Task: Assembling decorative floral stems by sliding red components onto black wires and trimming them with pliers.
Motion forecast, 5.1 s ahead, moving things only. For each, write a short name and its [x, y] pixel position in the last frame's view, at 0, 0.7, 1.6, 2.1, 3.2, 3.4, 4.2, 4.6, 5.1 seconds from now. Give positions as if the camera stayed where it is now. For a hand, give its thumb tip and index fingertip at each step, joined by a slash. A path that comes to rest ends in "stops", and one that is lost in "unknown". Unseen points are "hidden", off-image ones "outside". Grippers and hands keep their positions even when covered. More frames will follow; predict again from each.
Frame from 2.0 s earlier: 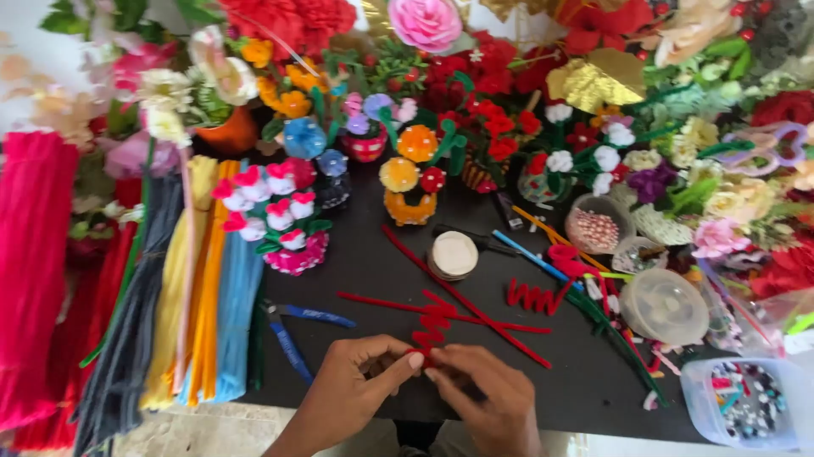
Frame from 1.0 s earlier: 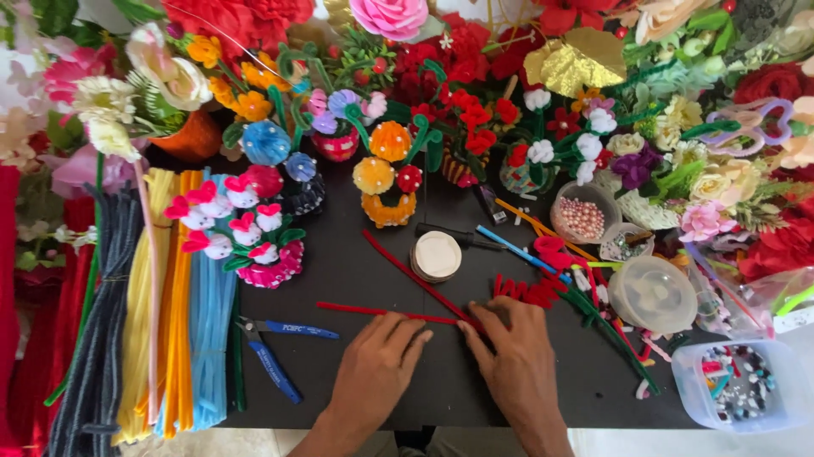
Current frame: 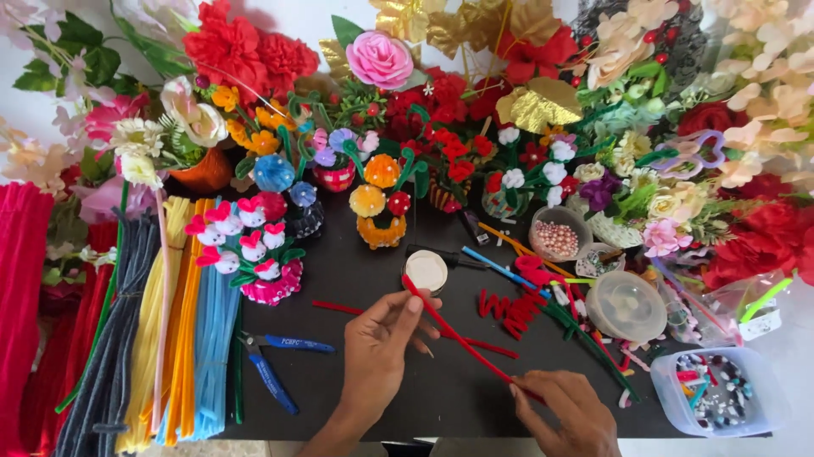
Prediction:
red pipe cleaner: [468, 348] [496, 301] [509, 303] [539, 308] [527, 311] [526, 312] [503, 325] [501, 372] [490, 366]
left hand: [417, 301]/[434, 295] [466, 283]/[474, 298] [469, 279]/[479, 288] [480, 293]/[487, 289] [484, 310]/[487, 318] [479, 306]/[484, 314] [466, 294]/[472, 293] [465, 291]/[469, 291] [462, 285]/[468, 287]
right hand: [514, 393]/[515, 383] [497, 321]/[489, 305] [500, 308]/[492, 295] [515, 309]/[509, 304] [503, 309]/[497, 300] [496, 305]/[495, 296] [479, 305]/[477, 286] [476, 314]/[476, 293] [472, 314]/[473, 299]

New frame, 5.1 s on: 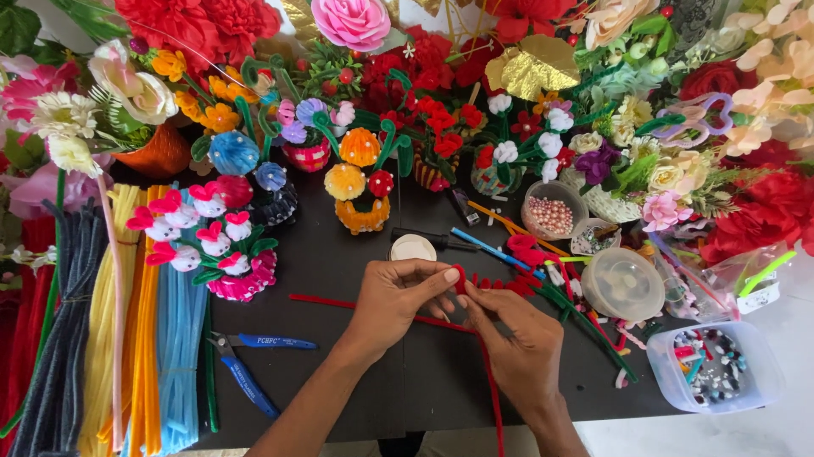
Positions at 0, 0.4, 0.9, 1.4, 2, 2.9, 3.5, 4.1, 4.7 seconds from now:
red pipe cleaner: [487, 362] [488, 362] [489, 361] [481, 356] [455, 283] [461, 283] [494, 298] [468, 288] [463, 274]
left hand: [454, 274]/[461, 275] [455, 276]/[465, 276] [455, 277]/[469, 275] [450, 271]/[463, 269] [450, 271]/[457, 276] [459, 288]/[466, 296] [465, 310]/[470, 319] [460, 294]/[466, 289] [453, 278]/[462, 280]
right hand: [465, 305]/[467, 288] [470, 298]/[469, 287] [465, 294]/[457, 299] [460, 291]/[453, 296] [462, 302]/[458, 293] [469, 312]/[467, 302] [479, 320]/[478, 303] [481, 301]/[473, 284] [465, 283]/[467, 267]

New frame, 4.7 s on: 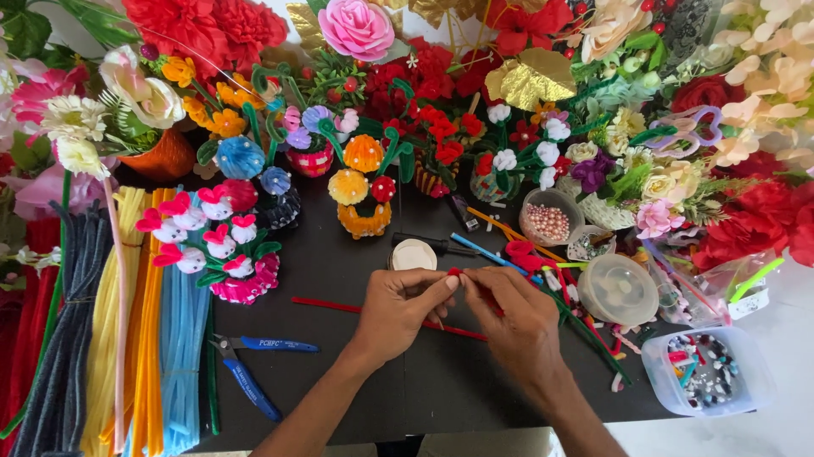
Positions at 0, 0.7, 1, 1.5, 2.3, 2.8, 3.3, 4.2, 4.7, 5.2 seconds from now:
red pipe cleaner: [463, 278] [450, 269] [453, 293] [446, 278] [462, 287] [464, 293] [459, 285] [448, 267] [445, 266] [441, 273]
left hand: [453, 281]/[462, 284] [449, 275]/[458, 276] [446, 273]/[451, 281] [446, 273]/[450, 280] [459, 290]/[463, 302] [461, 298]/[463, 297] [459, 291]/[462, 290] [446, 273]/[455, 272] [446, 272]/[455, 272] [442, 270]/[448, 277]
right hand: [465, 286]/[467, 271] [457, 293]/[456, 272] [451, 306]/[452, 276] [455, 305]/[453, 294] [466, 308]/[470, 298] [483, 292]/[478, 282] [475, 296]/[470, 276] [455, 289]/[457, 261] [452, 293]/[452, 270] [448, 304]/[449, 286]

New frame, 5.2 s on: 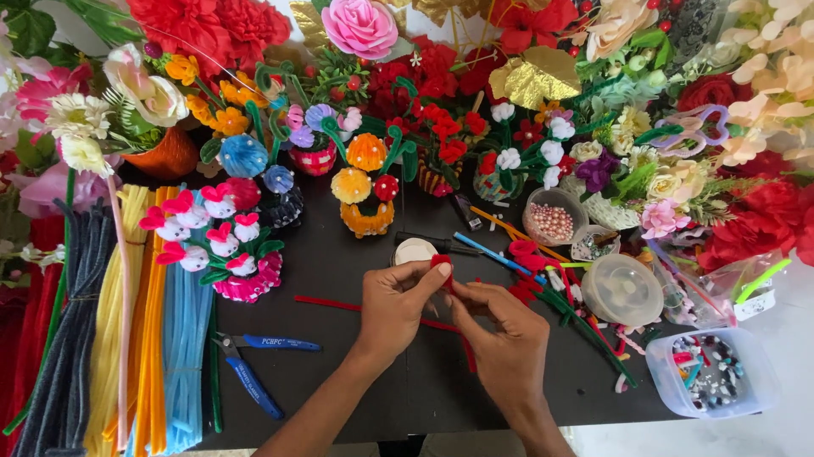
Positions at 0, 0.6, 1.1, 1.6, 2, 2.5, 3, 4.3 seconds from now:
red pipe cleaner: [445, 272] [446, 271] [471, 294] [470, 299] [464, 292] [460, 286] [457, 276] [448, 278]
left hand: [446, 268]/[452, 276] [450, 272]/[454, 281] [468, 298]/[469, 311] [467, 308]/[470, 310] [467, 304]/[470, 302] [467, 296]/[475, 299] [461, 283]/[467, 290] [457, 282]/[458, 302]
right hand: [452, 303]/[453, 285] [454, 301]/[452, 290] [471, 316]/[482, 291] [486, 311]/[484, 296] [483, 306]/[482, 293] [476, 292]/[480, 285] [476, 296]/[478, 281] [460, 312]/[459, 304]

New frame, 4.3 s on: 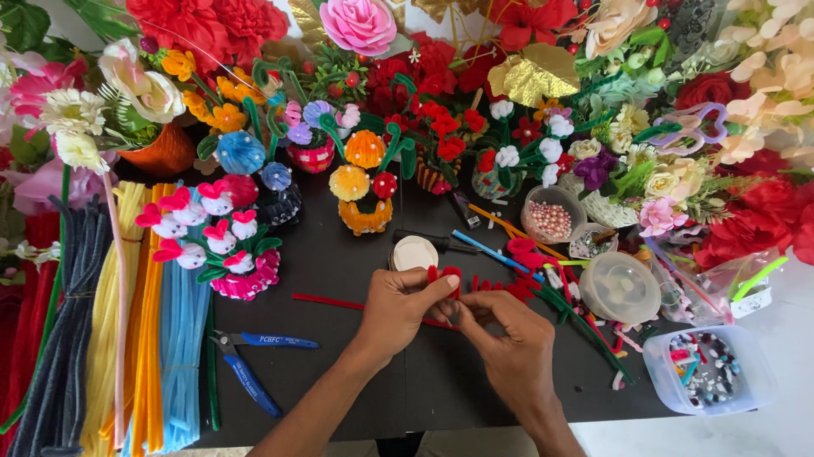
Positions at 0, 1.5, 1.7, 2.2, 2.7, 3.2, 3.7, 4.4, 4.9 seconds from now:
red pipe cleaner: [446, 275] [464, 295] [473, 291] [481, 293] [482, 294] [489, 289] [483, 283] stops
red pipe cleaner: [426, 321] [426, 321] [426, 321] [426, 321] [426, 321] [426, 321] [396, 312] [558, 329] [612, 331]
left hand: [455, 279]/[456, 300] [470, 302]/[473, 314] [470, 298]/[479, 298] [467, 294]/[467, 288] [452, 297]/[450, 301] [440, 304]/[436, 306] [351, 315]/[354, 292] [454, 344]/[459, 339] [475, 328]/[483, 329]
right hand: [458, 310]/[458, 301] [478, 308]/[472, 299] [489, 295]/[479, 293] [496, 294]/[491, 288] [506, 291]/[502, 284] [500, 289]/[513, 266] [441, 334]/[445, 327] [510, 338]/[500, 319] [495, 332]/[492, 315]

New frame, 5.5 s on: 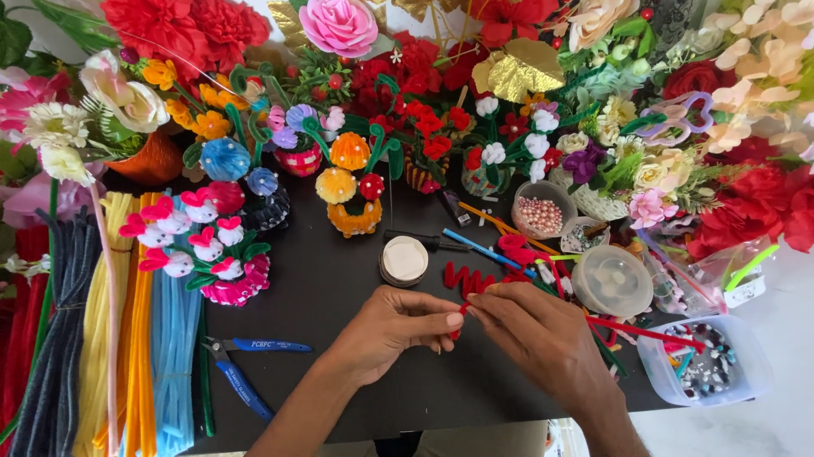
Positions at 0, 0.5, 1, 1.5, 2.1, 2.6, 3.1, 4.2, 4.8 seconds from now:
red pipe cleaner: [588, 320] [463, 298] [456, 296] [452, 298] [452, 301] [552, 289] [543, 278] [560, 296] [445, 290]
left hand: [458, 320]/[465, 316] [461, 305]/[466, 302] [449, 291]/[458, 287] [450, 287]/[455, 284] [454, 294]/[460, 295] [461, 316]/[469, 324] [455, 328]/[461, 337] [450, 312]/[457, 315] [444, 294]/[453, 292]
right hand: [478, 317]/[474, 298] [478, 307]/[475, 287] [462, 318]/[459, 293] [461, 317]/[459, 301] [458, 327]/[453, 311] [461, 336]/[472, 312] [463, 340]/[475, 322] [460, 312]/[463, 304] [458, 313]/[460, 297]

